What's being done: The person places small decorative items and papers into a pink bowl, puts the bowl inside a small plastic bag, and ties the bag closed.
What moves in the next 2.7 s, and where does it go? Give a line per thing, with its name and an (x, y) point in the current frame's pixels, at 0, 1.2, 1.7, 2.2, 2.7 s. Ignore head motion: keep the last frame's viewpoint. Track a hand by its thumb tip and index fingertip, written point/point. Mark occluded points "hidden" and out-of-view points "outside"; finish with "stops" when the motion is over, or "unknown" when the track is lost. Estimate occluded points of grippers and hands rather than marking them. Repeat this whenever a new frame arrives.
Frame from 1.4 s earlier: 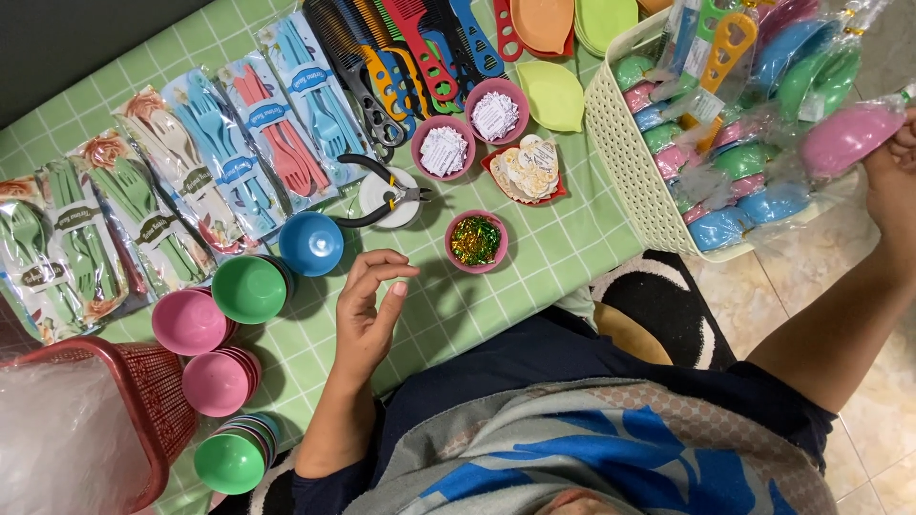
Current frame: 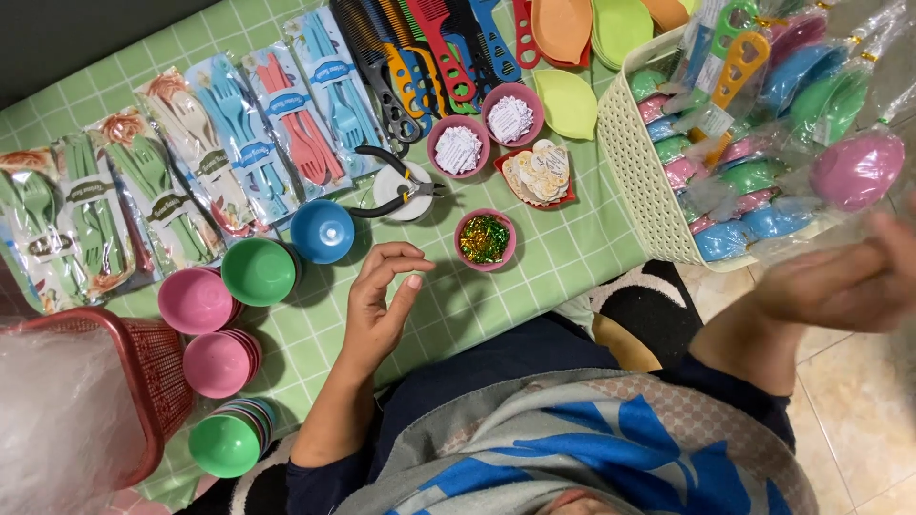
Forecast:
left hand: (415, 276)/(432, 268) outside (22, 454)/(12, 456) outside outside
right hand: (899, 244)/(875, 225) (545, 175)/(522, 176) (532, 165)/(510, 170) (523, 170)/(501, 175) (520, 172)/(493, 176)

